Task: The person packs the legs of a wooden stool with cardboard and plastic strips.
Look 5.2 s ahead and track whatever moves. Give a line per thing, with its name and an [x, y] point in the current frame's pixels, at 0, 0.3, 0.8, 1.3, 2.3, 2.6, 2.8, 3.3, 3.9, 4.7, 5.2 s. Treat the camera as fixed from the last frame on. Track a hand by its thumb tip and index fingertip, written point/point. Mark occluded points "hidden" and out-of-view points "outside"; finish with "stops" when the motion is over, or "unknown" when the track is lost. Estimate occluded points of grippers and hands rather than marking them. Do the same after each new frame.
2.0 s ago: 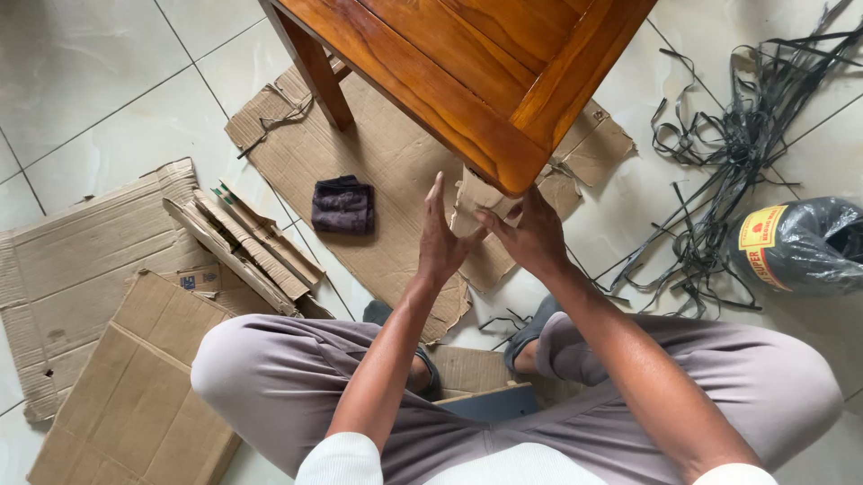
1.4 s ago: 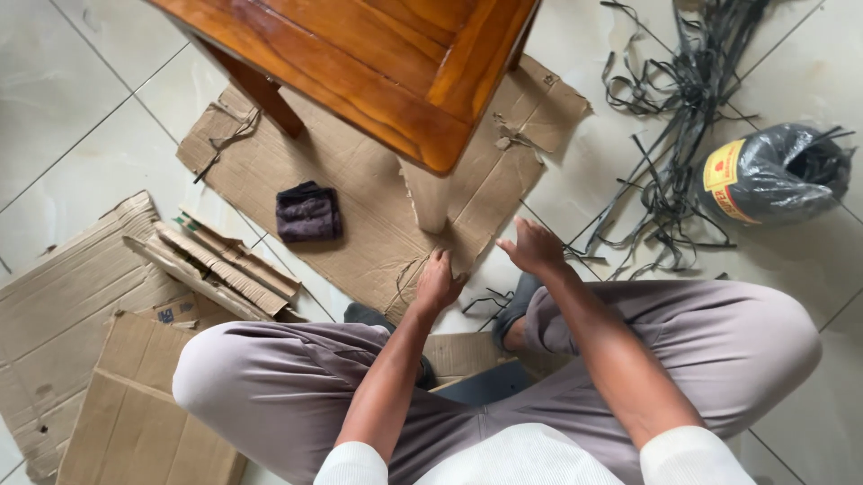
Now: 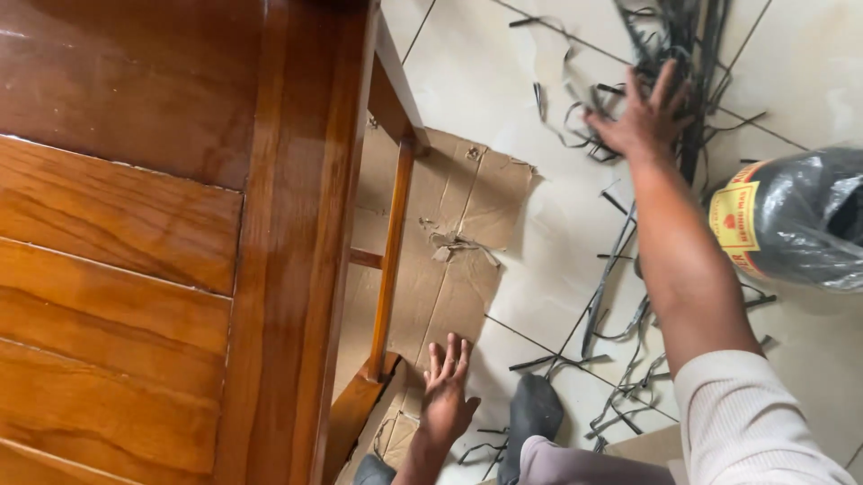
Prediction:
bundle of black plastic strips: [667, 94] [656, 131] [611, 347] outside stops
short black plastic strip: hidden hidden hidden [561, 291] [440, 377] [432, 359] [414, 441] [414, 419] hidden hidden [275, 440]
folded cardboard sleeve: [332, 444] [332, 444] [332, 444] [332, 444] [332, 444] [332, 444] [332, 444] [332, 444] [347, 427] [342, 458] outside
left hand: [479, 403]/[464, 339] [463, 384]/[453, 324] [467, 373]/[454, 329] [462, 369]/[453, 347] [391, 420]/[406, 411] [364, 440]/[371, 429] [394, 451]/[394, 437] [377, 458]/[366, 441] [384, 410]/[320, 399] [390, 416]/[325, 399] [317, 472]/[295, 396]
right hand: [581, 122]/[629, 66] [617, 159]/[626, 142] [567, 268]/[566, 261] [558, 283]/[551, 280] [489, 353]/[489, 335] [500, 280]/[504, 276] [422, 398]/[406, 356] [430, 387]/[455, 365] [405, 337]/[408, 326] outside/[346, 399] [357, 480]/[335, 395]

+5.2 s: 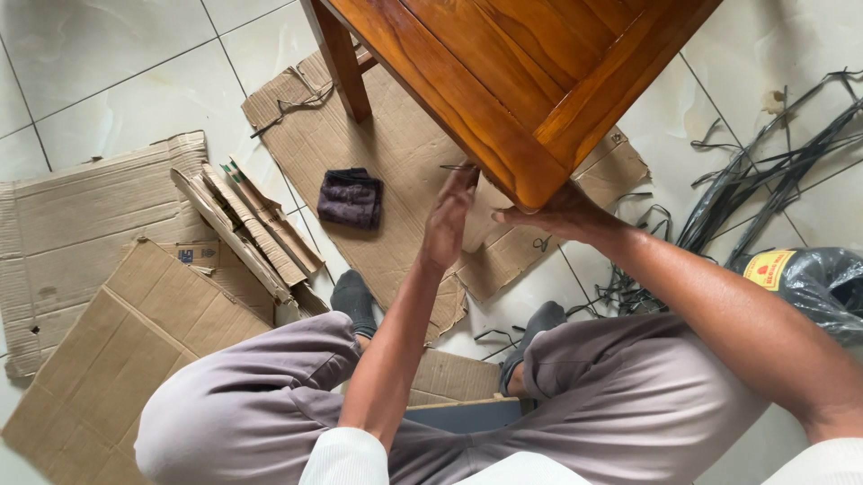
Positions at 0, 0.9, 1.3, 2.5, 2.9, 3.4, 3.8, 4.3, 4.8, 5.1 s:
short black plastic strip: [456, 167] [473, 210] [494, 202] [507, 225] [500, 215] [503, 217] [500, 213] [497, 206] stops
folded cardboard sleeve: [484, 216] [496, 198] stops
left hand: [475, 199]/[479, 156] [469, 215]/[477, 208] [497, 224]/[500, 226] [499, 235]/[504, 234] [504, 244]/[508, 237] [505, 242]/[497, 227] [501, 237]/[499, 231] [499, 220]/[499, 216] [496, 216]/[502, 212] [502, 224]/[504, 217]
right hand: [499, 219]/[503, 173] [502, 213]/[504, 177] [538, 210]/[546, 196] [504, 266]/[515, 264] [509, 224]/[510, 217] [511, 218]/[511, 222] [512, 226]/[509, 214] [507, 231]/[510, 220] [512, 229]/[512, 221] [517, 221]/[521, 207]

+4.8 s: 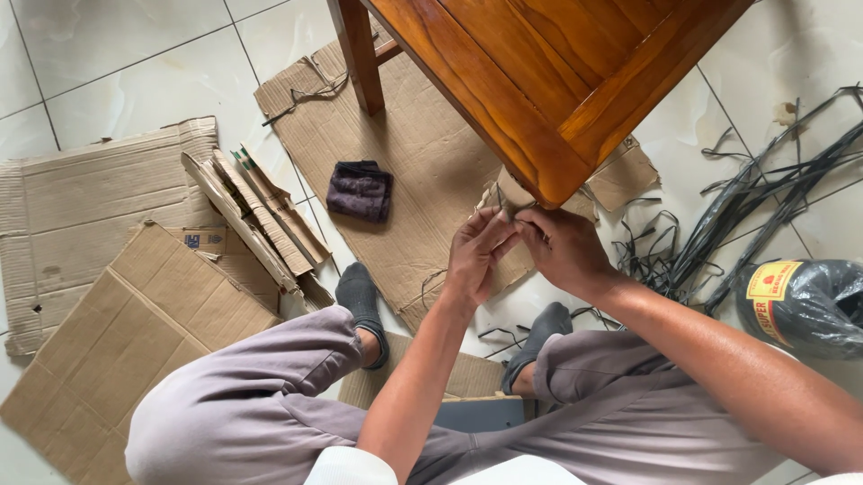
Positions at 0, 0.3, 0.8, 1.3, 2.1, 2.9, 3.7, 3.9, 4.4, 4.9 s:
left hand: [502, 216]/[509, 212] [508, 224]/[511, 217] [506, 229]/[503, 215] [499, 222]/[490, 218] [492, 224]/[505, 204] [494, 231]/[509, 218] [500, 217]/[504, 211] [508, 216]/[508, 211] [512, 209]/[509, 216] [509, 207]/[509, 215]
right hand: [519, 229]/[519, 221] [524, 221]/[528, 208] [520, 232]/[518, 220] [547, 206]/[548, 193] [548, 200]/[550, 190] [522, 223]/[516, 213] [522, 224]/[521, 213] [522, 225]/[522, 215] [520, 230]/[519, 220] [521, 225]/[527, 219]

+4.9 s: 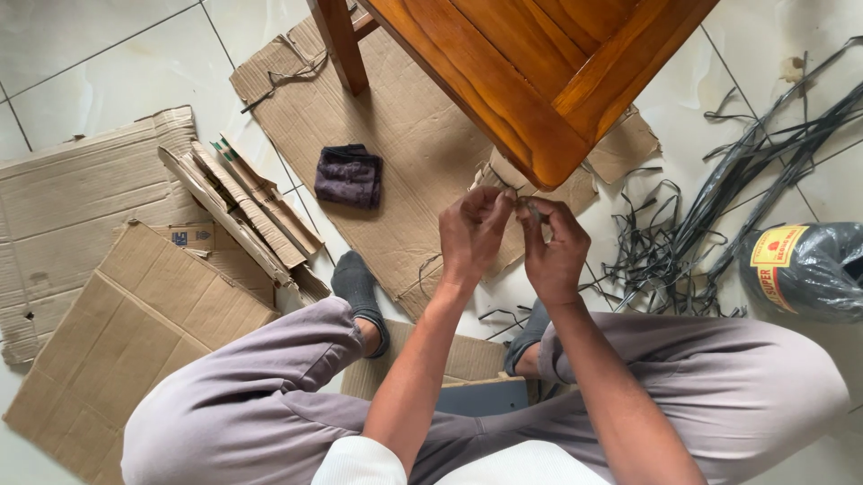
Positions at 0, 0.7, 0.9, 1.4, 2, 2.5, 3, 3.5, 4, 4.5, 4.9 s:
left hand: [508, 192]/[507, 200] [509, 193]/[508, 199] [501, 194]/[500, 207] [501, 205]/[502, 190] [501, 199]/[501, 188] [502, 193]/[498, 183] [516, 203]/[520, 201] [514, 201]/[518, 203] [509, 212]/[511, 212] [509, 237]/[503, 244] [528, 264]/[521, 264]
right hand: [520, 210]/[527, 204] [518, 209]/[521, 198] [515, 208]/[519, 195] [515, 209]/[515, 198] [519, 208]/[522, 198] [528, 218]/[536, 219] [516, 223]/[525, 222] [507, 233]/[517, 234] [503, 241]/[506, 235] [540, 251]/[544, 253] [610, 257]/[618, 256]

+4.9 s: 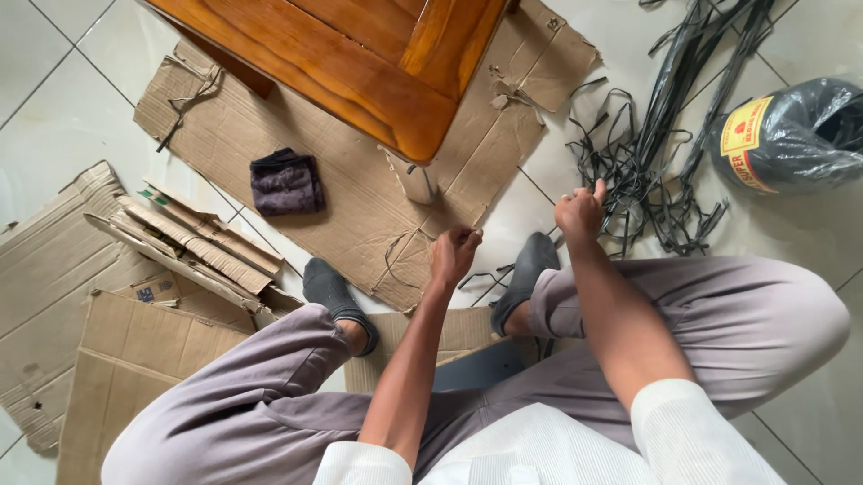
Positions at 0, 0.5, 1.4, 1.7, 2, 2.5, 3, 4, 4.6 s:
short black plastic strip: [593, 193] [548, 186] [436, 208] [496, 196] [454, 179] [377, 149] [369, 179] [407, 198] [410, 206]
left hand: [479, 232]/[475, 233] [473, 226]/[471, 226] [401, 208]/[408, 207] [376, 208]/[383, 204] [361, 171]/[348, 151] [365, 164]/[367, 151] [367, 199]/[373, 201] [410, 202]/[411, 206] [407, 208]/[409, 213]
right hand: [566, 196]/[575, 192] [544, 184]/[545, 185] [475, 208]/[478, 213] [499, 179]/[501, 181] [466, 131]/[470, 137] [426, 135]/[438, 132] [440, 175]/[442, 183] [428, 210]/[430, 215] [427, 224]/[426, 225]

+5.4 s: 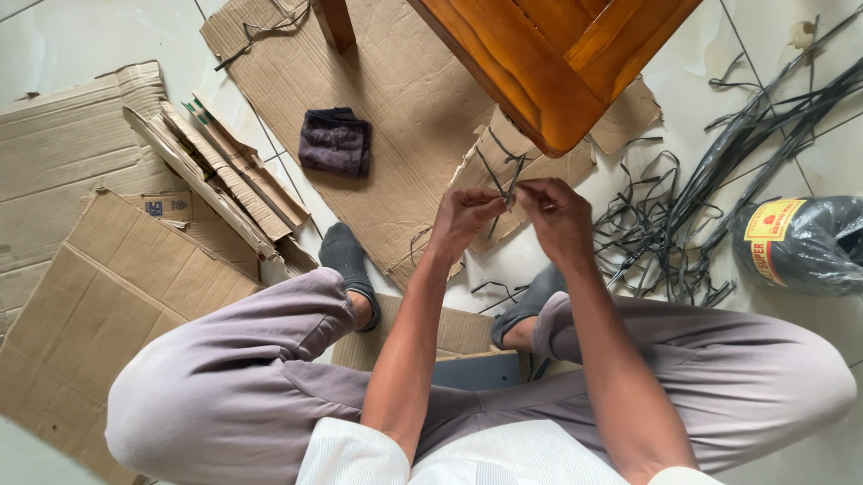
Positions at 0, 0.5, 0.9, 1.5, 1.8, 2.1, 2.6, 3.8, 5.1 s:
short black plastic strip: [506, 193] [503, 189] [499, 185] [502, 188] [500, 185] [497, 183] stops
left hand: [506, 203]/[507, 202] [496, 205]/[500, 197] [494, 201]/[497, 195] [494, 199]/[497, 190] [490, 192]/[486, 190] [491, 183]/[488, 179] [485, 178]/[490, 177] [479, 181]/[474, 178] [484, 194]/[485, 190]
right hand: [520, 193]/[522, 186] [500, 190]/[503, 180] [494, 189]/[492, 174] [498, 194]/[489, 173] [507, 193]/[500, 177] [504, 190]/[501, 181] [504, 191]/[503, 181] [519, 179]/[522, 175] [504, 194]/[496, 179]

